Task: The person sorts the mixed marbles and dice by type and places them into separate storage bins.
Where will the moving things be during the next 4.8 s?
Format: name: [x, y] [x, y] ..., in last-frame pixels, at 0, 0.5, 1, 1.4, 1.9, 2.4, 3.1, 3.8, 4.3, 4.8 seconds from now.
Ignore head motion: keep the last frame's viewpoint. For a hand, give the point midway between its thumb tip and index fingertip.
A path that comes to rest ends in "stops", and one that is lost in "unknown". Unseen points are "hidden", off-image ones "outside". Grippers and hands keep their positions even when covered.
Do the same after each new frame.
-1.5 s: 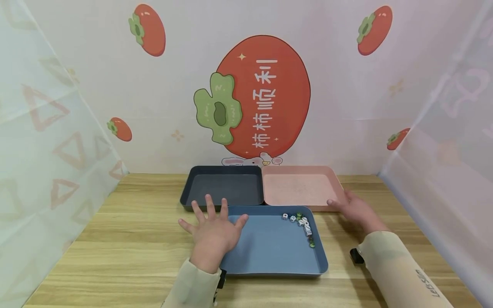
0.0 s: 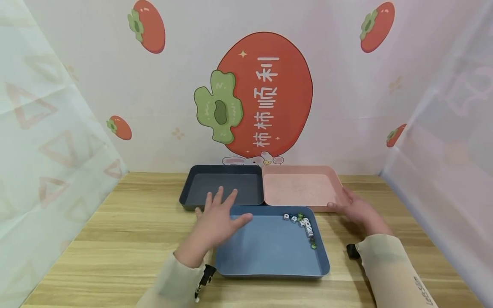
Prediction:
white die: [287, 216] [287, 216] [287, 216] [287, 216] [287, 216] [282, 221] [279, 221] [281, 218] [267, 201] [243, 179]
left hand: [243, 202] [259, 189] [283, 205] [286, 215] [286, 219] [282, 223] [280, 226] [281, 221] [266, 203] [241, 181]

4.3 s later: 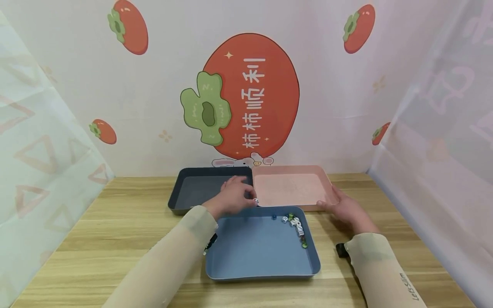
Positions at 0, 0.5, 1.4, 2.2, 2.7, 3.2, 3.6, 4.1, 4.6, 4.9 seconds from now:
white die: [257, 202] [232, 181] [203, 179] hidden hidden hidden hidden hidden hidden hidden
left hand: [256, 204] [231, 183] [201, 182] [207, 180] [232, 178] [264, 195] [272, 213] [274, 218] stops

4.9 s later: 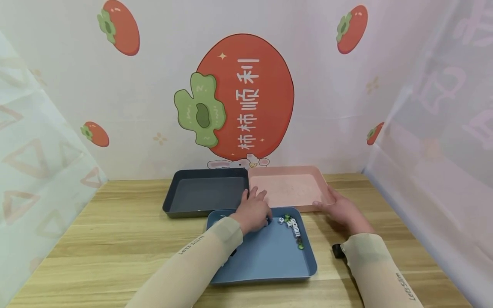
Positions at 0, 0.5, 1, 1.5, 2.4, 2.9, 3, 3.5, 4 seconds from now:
blue glass marble: [270, 220] [269, 221] [271, 202] [262, 189] hidden hidden hidden [253, 198] [253, 198]
left hand: [270, 222] [271, 224] [271, 205] [263, 192] [260, 185] [270, 192] [273, 195] [295, 228] [300, 243]

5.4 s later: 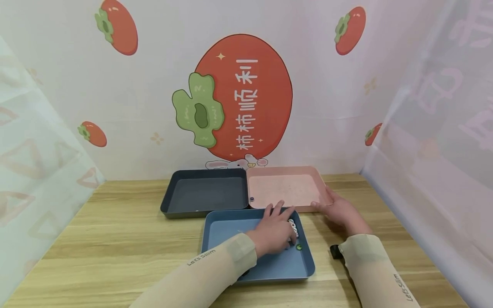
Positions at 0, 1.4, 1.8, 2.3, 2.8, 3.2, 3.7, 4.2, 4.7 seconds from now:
dark red glass marble: [293, 244] [278, 209] [259, 192] [256, 194] hidden hidden hidden hidden hidden
left hand: [292, 247] [279, 210] [260, 195] [258, 195] [258, 190] [261, 193] [268, 196] [290, 218] [302, 249]

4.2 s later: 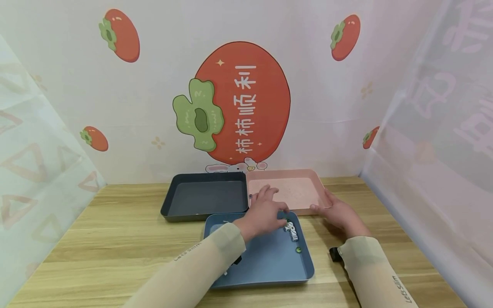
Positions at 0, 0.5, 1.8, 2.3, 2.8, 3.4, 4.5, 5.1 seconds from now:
green glass marble: [298, 250] [298, 250] [298, 248] [297, 249] [293, 248] [274, 196] [251, 201] [251, 201]
left hand: [289, 221] [301, 251] [300, 250] [299, 254] [296, 252] [276, 199] [252, 183] [256, 188]

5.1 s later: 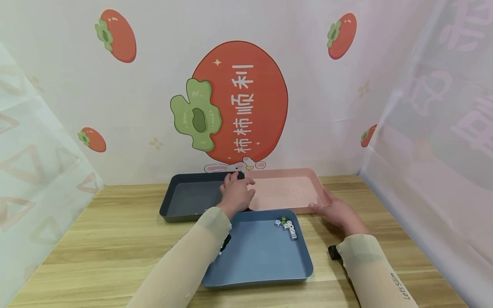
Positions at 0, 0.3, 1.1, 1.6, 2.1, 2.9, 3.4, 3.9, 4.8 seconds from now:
white die: [277, 222] [277, 222] [277, 224] [273, 225] [271, 227] [263, 216] [242, 197] [218, 188] [199, 204]
left hand: [254, 187] [266, 200] [277, 223] [273, 226] [273, 233] [265, 222] [241, 200] [217, 191] [205, 187]

